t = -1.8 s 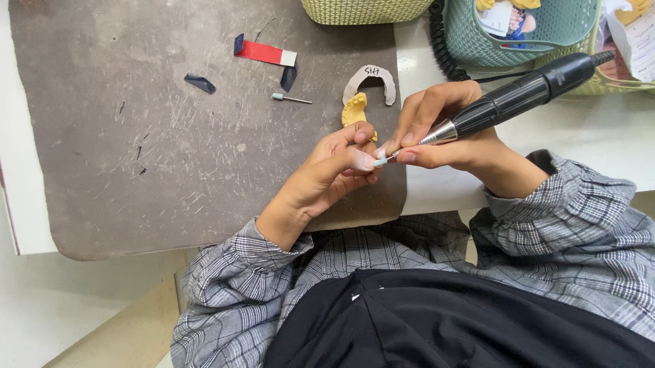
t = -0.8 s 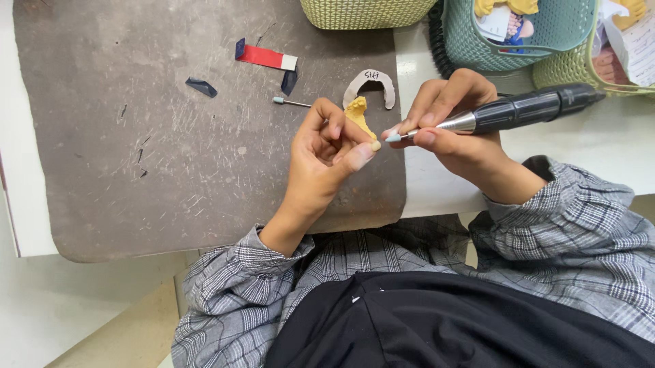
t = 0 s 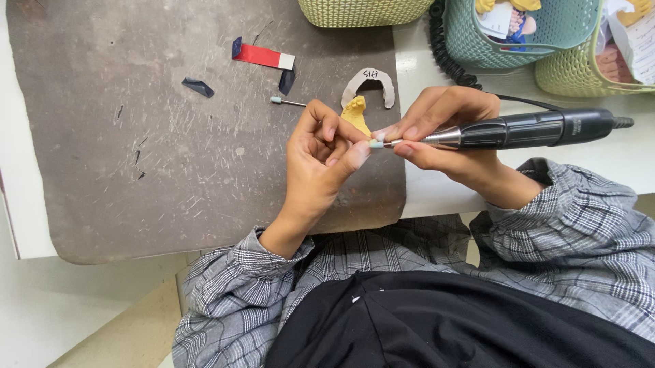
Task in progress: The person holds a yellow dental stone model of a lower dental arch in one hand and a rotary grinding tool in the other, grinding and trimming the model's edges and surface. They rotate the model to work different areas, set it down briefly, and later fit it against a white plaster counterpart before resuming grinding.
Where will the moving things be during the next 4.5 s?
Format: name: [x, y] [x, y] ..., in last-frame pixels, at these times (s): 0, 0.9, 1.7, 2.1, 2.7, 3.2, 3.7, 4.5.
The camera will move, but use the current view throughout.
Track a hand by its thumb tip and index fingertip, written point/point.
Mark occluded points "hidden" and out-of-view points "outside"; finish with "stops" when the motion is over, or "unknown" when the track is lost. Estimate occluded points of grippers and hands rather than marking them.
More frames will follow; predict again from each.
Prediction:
black rotary grinding handpiece: [508, 131] [506, 117] [510, 132] [510, 131] [505, 126] [506, 125] [504, 118] [498, 103]
left hand: [365, 145]/[331, 136] [369, 152]/[331, 143] [367, 150]/[330, 146] [364, 150]/[329, 144] [366, 150]/[341, 141] [365, 149]/[341, 141] [365, 148]/[343, 141] [365, 151]/[347, 144]
right hand: [400, 148]/[417, 137] [414, 138]/[431, 124] [402, 151]/[419, 140] [403, 155]/[418, 144] [402, 145]/[417, 133] [401, 147]/[415, 137] [403, 149]/[419, 139] [400, 142]/[414, 131]

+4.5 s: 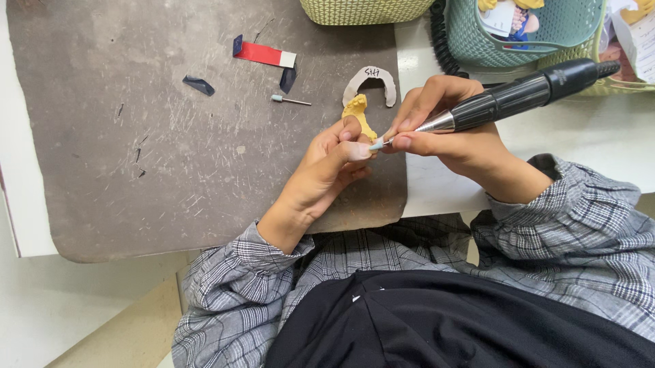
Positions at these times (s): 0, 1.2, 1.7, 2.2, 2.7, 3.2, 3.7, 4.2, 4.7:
black rotary grinding handpiece: [499, 102] [498, 99] [506, 115] [483, 137] [493, 120] [477, 136] [476, 136] [467, 147] [494, 134]
yellow dental arch model: [357, 114] [357, 114] [357, 114] [357, 114] [357, 124] [356, 135] [357, 127] [352, 132] [371, 132]
small white tooth crown: [372, 152] [377, 158] [371, 124] [381, 118] [382, 106] [370, 125] [371, 128] [362, 130] [377, 124]
left hand: [366, 149]/[347, 142] [370, 158]/[350, 146] [360, 130]/[330, 131] [364, 126]/[353, 120] [373, 153]/[359, 96] [377, 150]/[352, 99] [384, 145]/[348, 97] [379, 145]/[330, 105] [382, 156]/[364, 118]
right hand: [400, 141]/[414, 129] [409, 150]/[425, 139] [424, 93]/[414, 108] [391, 118]/[415, 103] [391, 104]/[416, 89] [381, 125]/[405, 111] [381, 128]/[404, 112] [378, 143]/[401, 120] [395, 141]/[419, 114]

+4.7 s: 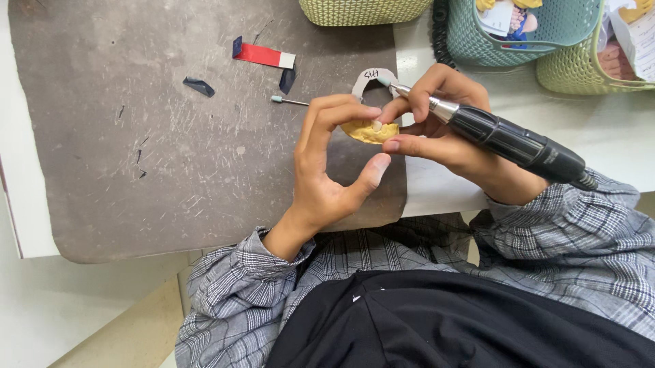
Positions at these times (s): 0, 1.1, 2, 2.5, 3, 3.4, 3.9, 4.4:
black rotary grinding handpiece: [494, 134] [503, 135] [505, 136] [504, 135] [500, 129] [502, 115] [500, 112] [502, 108]
yellow dental arch model: [370, 132] [375, 148] [380, 158] [379, 159] [381, 157] [389, 153] [395, 155] [400, 139]
small white tooth crown: [377, 125] [379, 143] [383, 154] [384, 155] [382, 153] [385, 156] [390, 160] [395, 152]
left hand: [382, 156]/[364, 118] [390, 163]/[370, 134] [397, 178]/[375, 143] [398, 176]/[370, 134] [397, 170]/[371, 141] [394, 167]/[379, 140] [407, 172]/[366, 186] [410, 174]/[382, 165]
right hand: [395, 141]/[419, 114] [403, 153]/[426, 122] [405, 164]/[432, 130] [406, 163]/[432, 130] [407, 153]/[429, 118] [417, 138]/[441, 113] [413, 137]/[434, 110] [417, 119]/[438, 103]

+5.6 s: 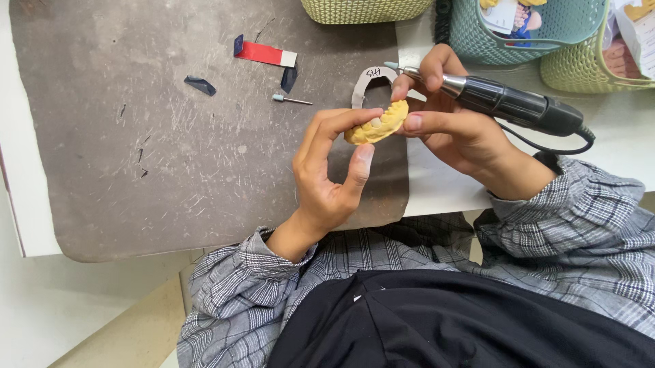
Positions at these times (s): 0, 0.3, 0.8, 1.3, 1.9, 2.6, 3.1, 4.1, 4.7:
black rotary grinding handpiece: [497, 100] [498, 109] [497, 115] [495, 108] [488, 94] [490, 86] stops
yellow dental arch model: [380, 127] [376, 133] [375, 135] [377, 133] [373, 120] [374, 115] stops
small white tooth crown: [376, 123] [374, 131] [379, 134] [382, 131] [381, 117] [383, 110] [385, 109] [388, 112] [389, 116]
left hand: [368, 143]/[367, 117] [362, 150]/[368, 121] [363, 149]/[355, 117] [368, 147]/[363, 123] [366, 137]/[348, 106] [367, 132]/[348, 103] [371, 134]/[349, 105] [379, 139]/[340, 98] [373, 137]/[316, 90]
right hand: [411, 126]/[436, 88] [408, 131]/[432, 100] [406, 133]/[426, 107] [406, 126]/[428, 107] [406, 108]/[421, 86] [407, 102]/[426, 84] [409, 103]/[428, 86] [411, 97]/[429, 83] [412, 90]/[431, 79]

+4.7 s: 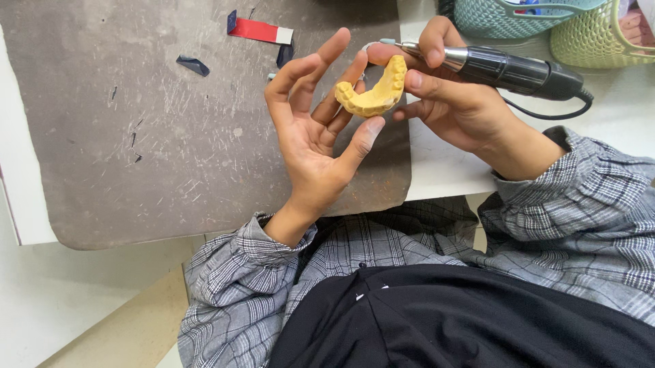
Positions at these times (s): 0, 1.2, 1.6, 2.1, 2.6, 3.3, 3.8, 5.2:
yellow dental arch model: [375, 97] [375, 97] [373, 97] [381, 99] [393, 99] [392, 99] [390, 102] [387, 96]
small white tooth crown: [390, 101] [384, 113] [375, 114] [388, 116] [405, 115] [406, 114] [405, 116] [394, 116]
left hand: [374, 123]/[315, 75] [369, 126]/[325, 74] [366, 123]/[326, 80] [374, 125]/[349, 97] [388, 130]/[348, 100] [391, 131]/[344, 104] [393, 132]/[343, 98] [384, 128]/[378, 120]
right hand: [415, 75]/[433, 62] [420, 81]/[443, 66] [417, 99]/[448, 71] [427, 90]/[451, 68] [430, 77]/[454, 63] [431, 75]/[451, 62] [429, 78]/[448, 63] [429, 84]/[453, 65]

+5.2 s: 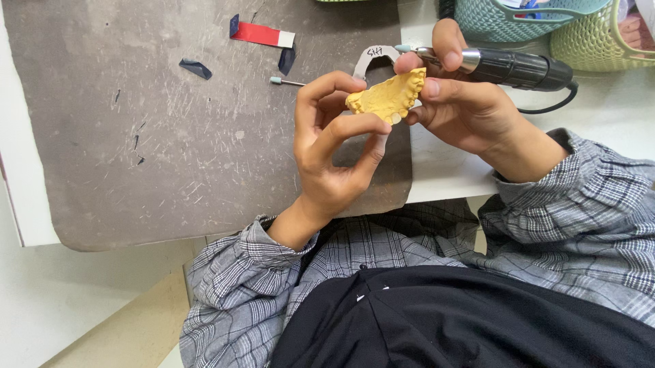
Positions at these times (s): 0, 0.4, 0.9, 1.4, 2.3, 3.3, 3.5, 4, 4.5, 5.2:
black rotary grinding handpiece: [497, 65] [495, 67] [494, 71] [496, 71] [494, 71] [497, 119] [496, 118] [494, 116] [490, 125] [471, 137]
yellow dental arch model: [388, 98] [389, 100] [385, 108] [391, 111] [380, 120] [369, 91] [370, 92] [367, 92] [361, 90] [367, 121]
small white tooth crown: [395, 119] [394, 116] [381, 107] [387, 119] [392, 121] [384, 104] [385, 104] [382, 102] [366, 105] hidden
left hand: [385, 131]/[379, 122] [385, 128]/[374, 111] [377, 126]/[369, 108] [383, 132]/[376, 114] [386, 144]/[348, 106] [366, 106]/[359, 64] [366, 107]/[357, 65] [373, 118]/[355, 69] [353, 108]/[350, 53] [360, 121]/[337, 53]
right hand: [430, 86]/[454, 67] [428, 84]/[449, 70] [419, 94]/[434, 74] [422, 98]/[440, 76] [417, 106]/[436, 81] [396, 108]/[434, 88] [397, 107]/[434, 88] [400, 99]/[431, 84] [394, 113]/[424, 100] [386, 131]/[413, 109]

